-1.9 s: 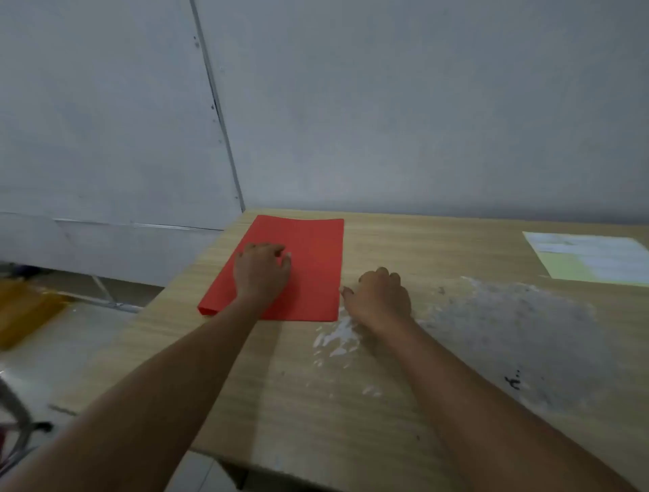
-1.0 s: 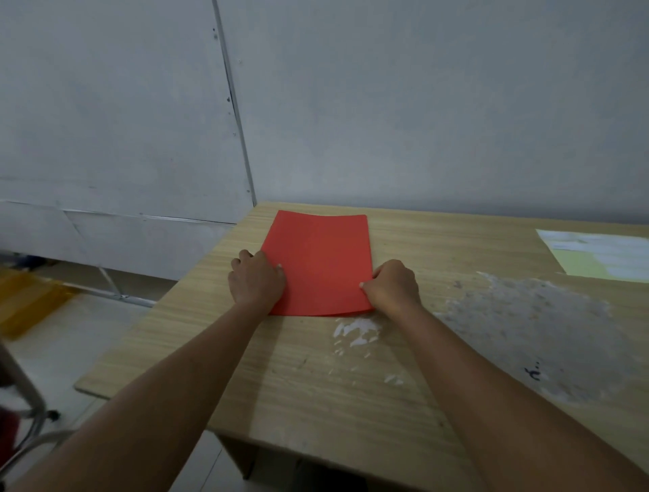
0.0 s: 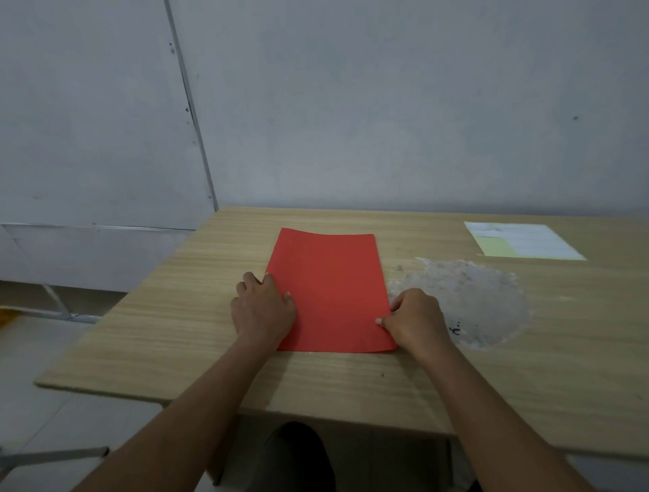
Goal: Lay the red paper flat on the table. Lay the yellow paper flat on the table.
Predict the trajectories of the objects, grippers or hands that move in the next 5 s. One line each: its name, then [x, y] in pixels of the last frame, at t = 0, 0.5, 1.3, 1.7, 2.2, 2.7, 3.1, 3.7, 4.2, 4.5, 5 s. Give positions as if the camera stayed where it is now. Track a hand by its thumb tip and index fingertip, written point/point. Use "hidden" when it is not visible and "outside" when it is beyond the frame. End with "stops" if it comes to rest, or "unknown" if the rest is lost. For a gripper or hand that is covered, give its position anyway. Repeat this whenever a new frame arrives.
yellow label sheet: [522, 240] [522, 240] [522, 240] [522, 240] [522, 240] [520, 242] [512, 246] [485, 265] [472, 281] [470, 285] [467, 287]
small white label: hidden hidden hidden hidden hidden hidden hidden [477, 245] [465, 262] [464, 266] [457, 266]
left hand: [287, 290]/[269, 287] [290, 291]/[271, 285] [342, 287]/[328, 283] [427, 270]/[418, 259] [486, 257]/[477, 243] [500, 259]/[488, 246] [488, 264]/[479, 250] [458, 285]/[448, 268] [442, 303]/[430, 292] [441, 303]/[427, 299] [453, 277]/[440, 258]
right hand: [376, 320]/[389, 316] [380, 319]/[394, 315] [373, 299]/[380, 288] [463, 282]/[472, 268] [540, 266]/[555, 253] [533, 264]/[544, 254] [528, 270]/[536, 259] [498, 294]/[506, 281] [488, 315]/[494, 301] [488, 317]/[494, 305] [476, 277]/[480, 267]

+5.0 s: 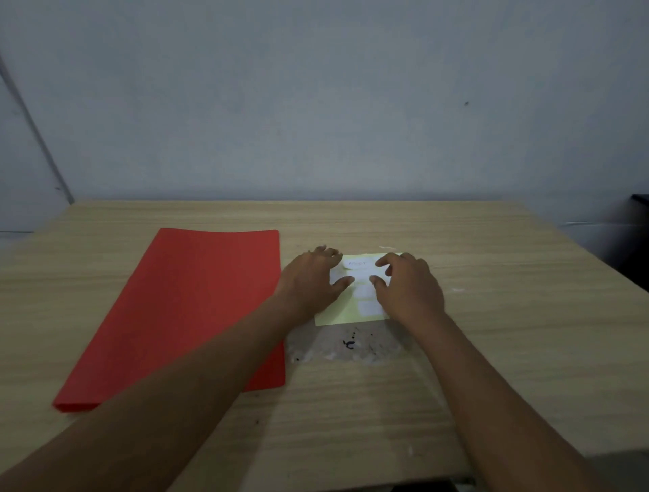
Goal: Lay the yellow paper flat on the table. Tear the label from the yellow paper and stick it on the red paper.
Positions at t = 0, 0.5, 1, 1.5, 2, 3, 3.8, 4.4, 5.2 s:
small white label: [358, 263] [358, 263] [356, 264] [355, 262] [359, 241] [262, 234] [258, 237] stops
left hand: [350, 277]/[339, 255] [345, 278]/[338, 258] [345, 278]/[338, 257] [346, 278]/[337, 257] [346, 275]/[335, 255] [249, 230]/[246, 233] [247, 228]/[244, 233] [249, 234]/[245, 238] [244, 237]/[249, 235]
right hand: [374, 275]/[378, 263] [370, 261]/[374, 254] [374, 260]/[374, 263] [378, 256]/[374, 257] [378, 236]/[376, 237] [278, 226]/[277, 229] [272, 230]/[274, 232] [273, 231]/[275, 235] [276, 235]/[273, 232]

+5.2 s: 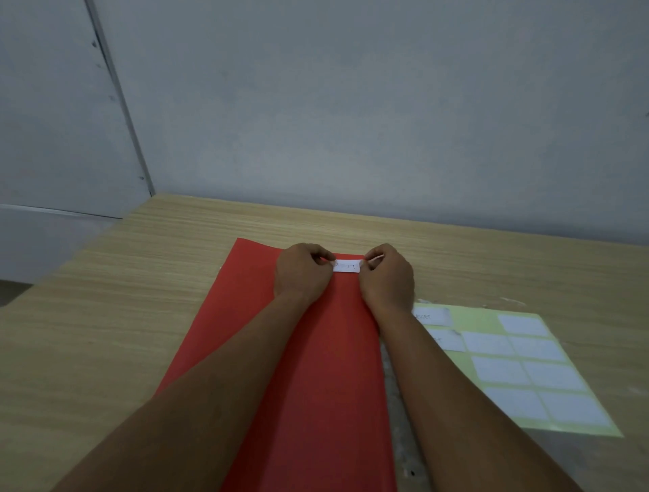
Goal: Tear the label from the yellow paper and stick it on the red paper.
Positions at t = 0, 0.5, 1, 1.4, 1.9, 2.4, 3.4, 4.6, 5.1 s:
left hand: [330, 262]/[336, 259] [329, 261]/[333, 260] [324, 266]/[313, 281] [334, 271]/[317, 285] [333, 270]/[318, 287] [330, 260]/[324, 275] [330, 270]/[315, 286] [247, 276]/[242, 259] [228, 282]/[208, 270]
right hand: [369, 264]/[366, 259] [356, 261]/[361, 267] [366, 261]/[369, 266] [357, 270]/[356, 272] [365, 273]/[358, 270] [365, 269]/[366, 269] [368, 275]/[364, 278] [346, 315]/[377, 299] [324, 325]/[354, 308]

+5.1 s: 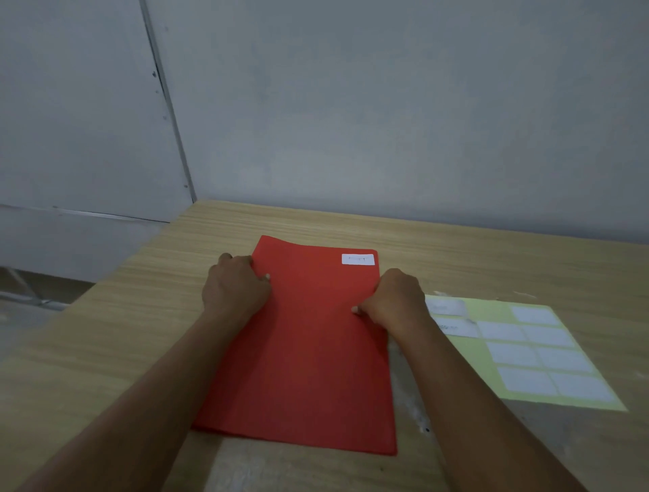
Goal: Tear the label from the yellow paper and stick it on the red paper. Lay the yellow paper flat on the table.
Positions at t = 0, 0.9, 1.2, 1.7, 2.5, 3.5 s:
red paper folder: [307, 333] [258, 278] [256, 277] [243, 272] stops
yellow label sheet: [517, 346] [517, 346] [517, 346] [517, 346] [508, 339] [525, 277]
small white label: [358, 260] [305, 225] stops
left hand: [266, 274]/[248, 263] [222, 236]/[211, 231] [220, 234]/[210, 230] [323, 262]/[318, 250] [494, 351]/[474, 313] [512, 279]/[501, 256]
right hand: [349, 312]/[376, 298] [292, 255]/[308, 251] [292, 254]/[306, 249] [360, 271]/[360, 259] [541, 352]/[544, 326] [549, 283]/[552, 270]

